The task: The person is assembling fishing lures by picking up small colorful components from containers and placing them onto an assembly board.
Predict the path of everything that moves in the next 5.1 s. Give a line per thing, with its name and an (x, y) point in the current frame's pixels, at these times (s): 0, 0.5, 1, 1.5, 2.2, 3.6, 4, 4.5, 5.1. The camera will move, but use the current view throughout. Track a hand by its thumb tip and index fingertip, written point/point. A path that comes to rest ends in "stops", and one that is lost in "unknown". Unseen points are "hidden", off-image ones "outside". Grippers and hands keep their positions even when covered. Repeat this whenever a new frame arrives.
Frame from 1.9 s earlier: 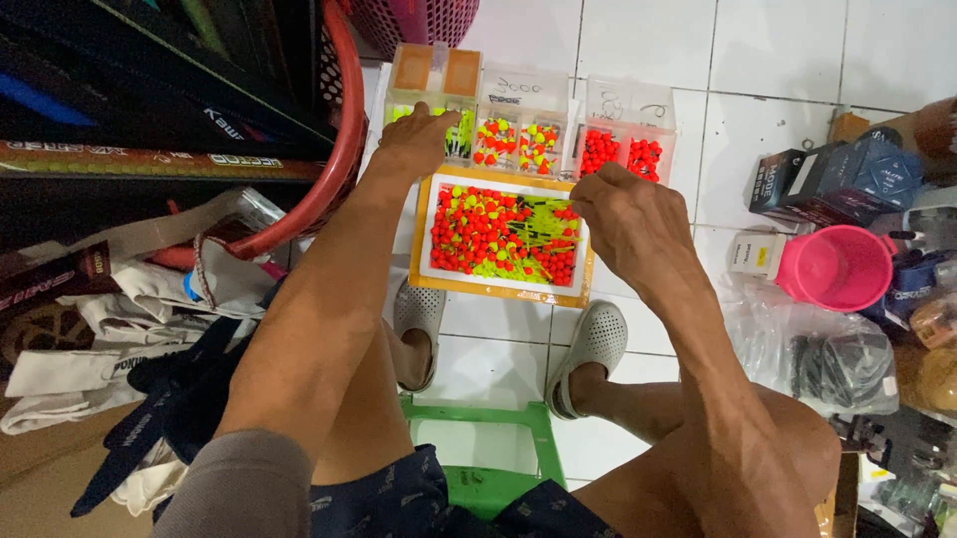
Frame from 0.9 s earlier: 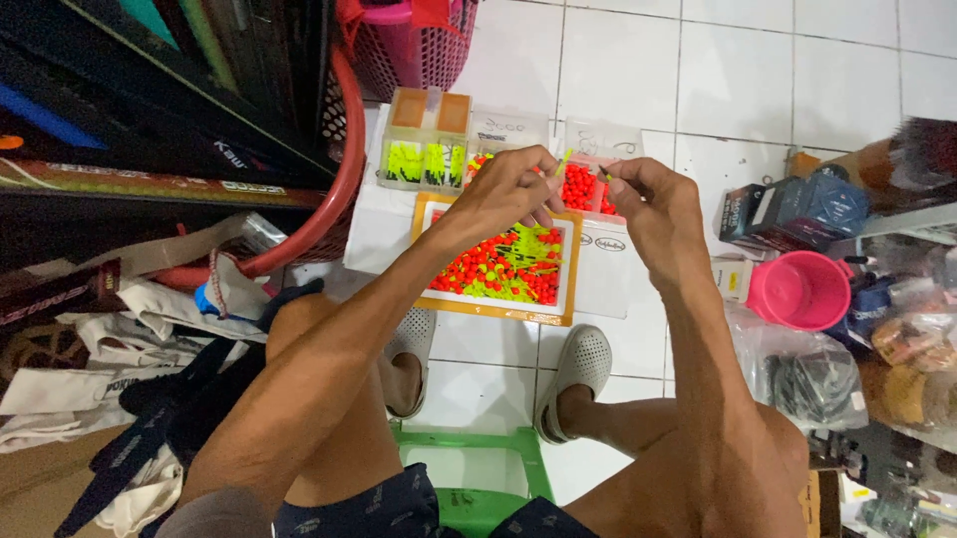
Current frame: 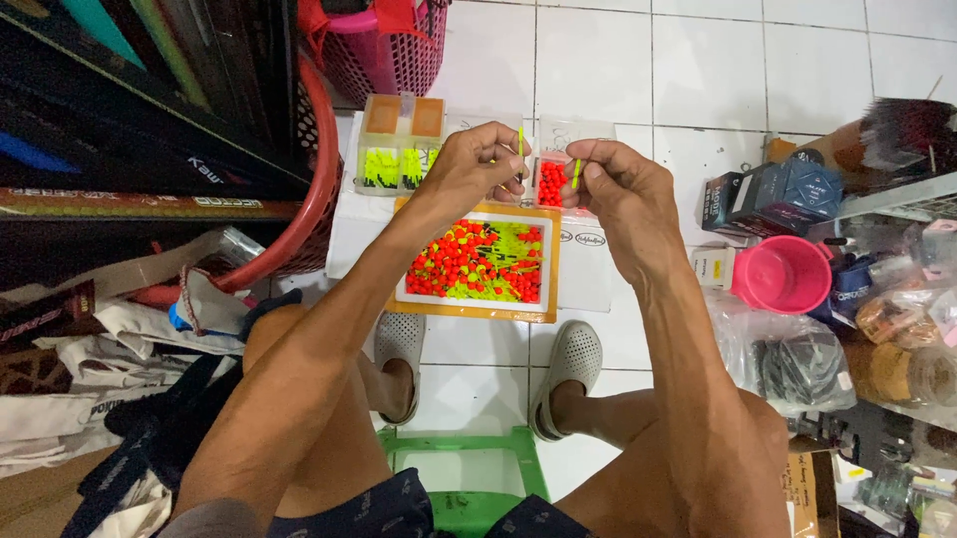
thin yellow stick float: (576, 175) (577, 152) (550, 162) (534, 170) (494, 124) hidden hidden hidden hidden
left hand: (521, 159)/(524, 152) (438, 146)/(439, 148) (417, 157)/(416, 152) (495, 151)/(510, 148) (494, 136)/(501, 135) (370, 108)/(381, 101) (393, 105)/(402, 104) (369, 111)/(383, 113) (378, 163)/(387, 154)
right hand: (587, 168)/(572, 152) (573, 169)/(568, 163) (551, 187)/(551, 164) (536, 190)/(534, 172) (545, 180)/(548, 174) (535, 207)/(531, 204) (541, 247)/(532, 241) (498, 253)/(503, 256) (483, 254)/(499, 251)

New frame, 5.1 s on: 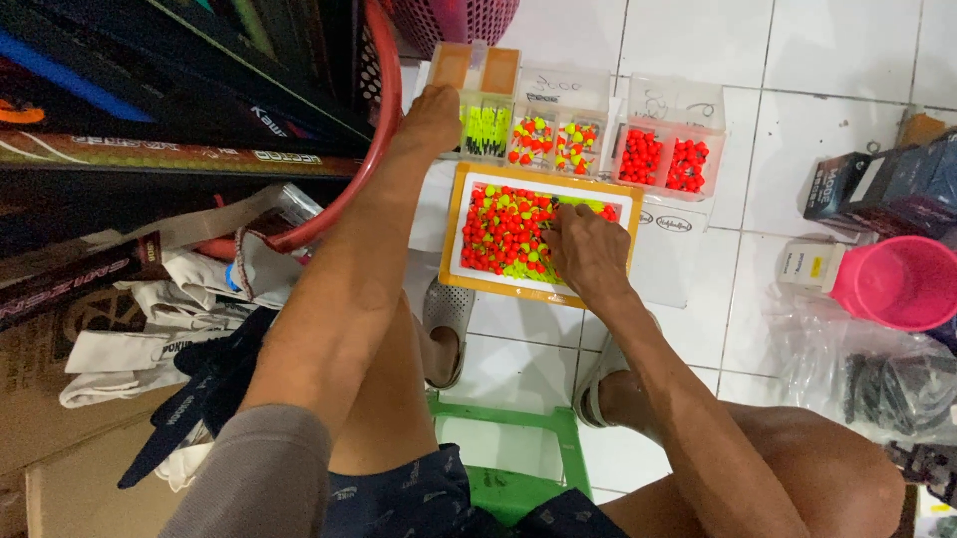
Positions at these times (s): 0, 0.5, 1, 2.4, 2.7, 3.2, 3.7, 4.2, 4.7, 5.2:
thin yellow stick float: hidden hidden hidden (565, 192) (576, 173) (515, 96) hidden hidden hidden hidden
left hand: (441, 121)/(451, 110) (448, 118)/(457, 114) (450, 100)/(460, 115) (508, 104)/(521, 110) (558, 172)/(593, 153) (511, 117)/(538, 85) (425, 102)/(445, 96) (443, 93)/(462, 78) (597, 154)/(611, 154) (507, 167)/(538, 170)
right hand: (548, 231)/(567, 229) (550, 231)/(560, 229) (561, 230)/(560, 231) (567, 198)/(566, 193) (587, 163)/(587, 167) (602, 158)/(596, 141) (606, 170)/(598, 161) (620, 169)/(611, 162) (600, 230)/(591, 232) (560, 226)/(567, 228)

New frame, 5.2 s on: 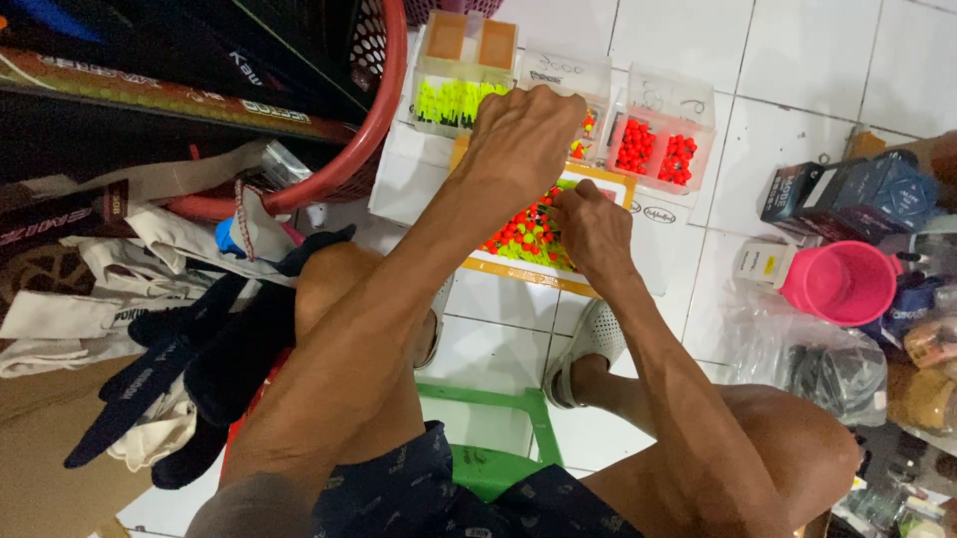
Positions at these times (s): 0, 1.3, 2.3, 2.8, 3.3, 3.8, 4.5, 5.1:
left hand: (523, 139)/(553, 144) (568, 106)/(572, 130) (433, 71)/(442, 57) (501, 36)/(513, 32) (526, 162)/(528, 174) (549, 166)/(548, 179) (528, 180)/(546, 178) (545, 199)/(542, 179)
right hand: (557, 207)/(563, 209) (655, 164)/(658, 146) (655, 197)/(657, 192) (640, 205)/(632, 210) (563, 261)/(561, 259) (560, 250)/(561, 237) (550, 239)/(553, 218) (556, 220)/(546, 208)

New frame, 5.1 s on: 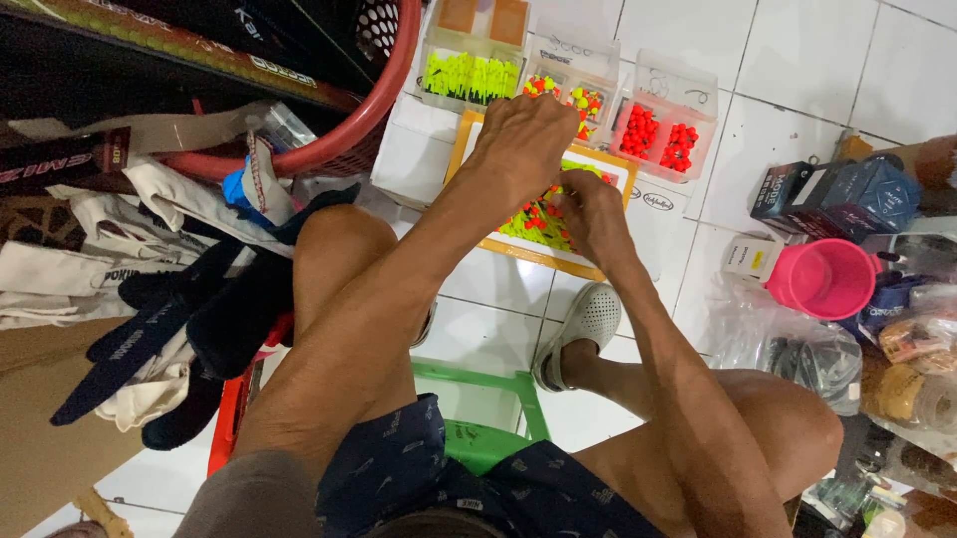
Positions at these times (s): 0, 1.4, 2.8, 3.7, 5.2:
yellow and orange ball float: hidden hidden outside (573, 35) hidden
left hand: (550, 173)/(548, 153) (590, 61)/(577, 102) outside (557, 23)/(588, 18) (565, 14)/outside
right hand: (558, 196)/(549, 184) (597, 160)/(590, 152) (567, 99)/(563, 105) (560, 52)/(540, 14) (580, 173)/(578, 165)

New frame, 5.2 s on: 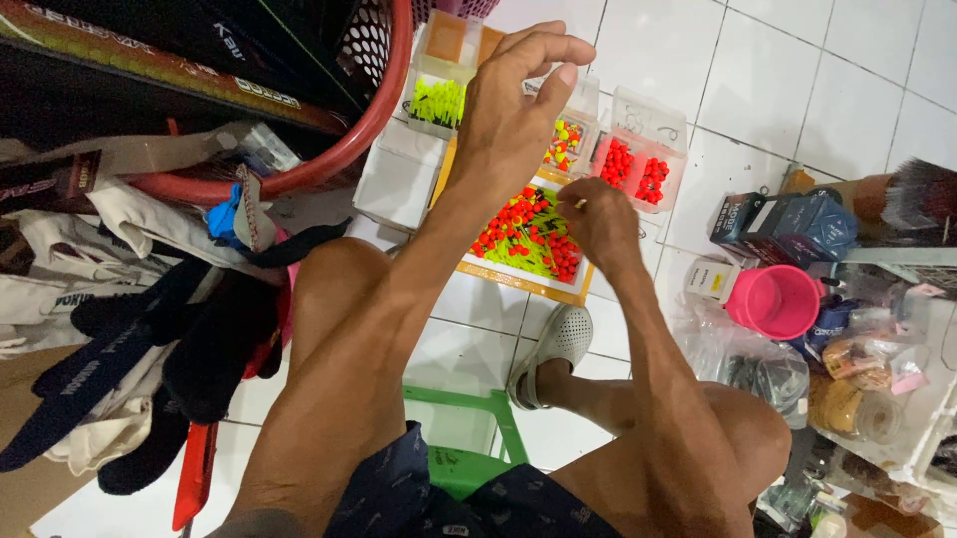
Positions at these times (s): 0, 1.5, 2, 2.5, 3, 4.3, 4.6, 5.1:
yellow ball float: hidden (534, 199) (566, 182) hidden hidden hidden hidden hidden
left hand: (565, 75)/(593, 59) (562, 84)/(594, 70) (559, 80)/(592, 63) (557, 79)/(588, 64) (556, 80)/(587, 65) (577, 85)/(604, 75) (576, 85)/(604, 77) (580, 101)/(606, 90)
right hand: (562, 207)/(560, 200) (536, 207)/(530, 194) (566, 189)/(566, 182) (589, 158)/(591, 155) (588, 178)/(583, 173) (511, 253)/(507, 228) (523, 249)/(512, 236) (543, 241)/(537, 240)

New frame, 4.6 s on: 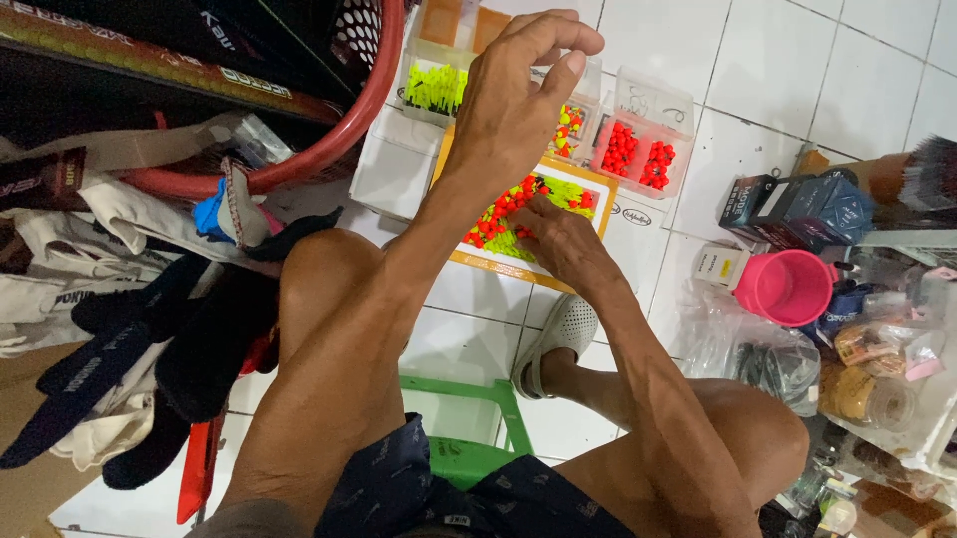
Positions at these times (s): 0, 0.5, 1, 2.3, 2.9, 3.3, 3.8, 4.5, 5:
bunch of red ball floats: hidden hidden (571, 182) (627, 161) (601, 177) (619, 176) (618, 180) (595, 164) hidden
left hand: (570, 60)/(600, 51) (576, 78)/(603, 65) (546, 158)/(553, 148) (528, 111)/(533, 106) (584, 159)/(601, 178) (604, 137)/(627, 157) (610, 162)/(630, 150) (603, 129)/(626, 128) (624, 130)/(636, 138)
right hand: (523, 236)/(511, 222) (543, 227)/(536, 226) (568, 197)/(567, 177) (637, 154)/(631, 135) (596, 187)/(585, 168) (628, 191)/(614, 156) (657, 156)/(651, 145) (699, 160)/(692, 143) (698, 167)/(693, 155)

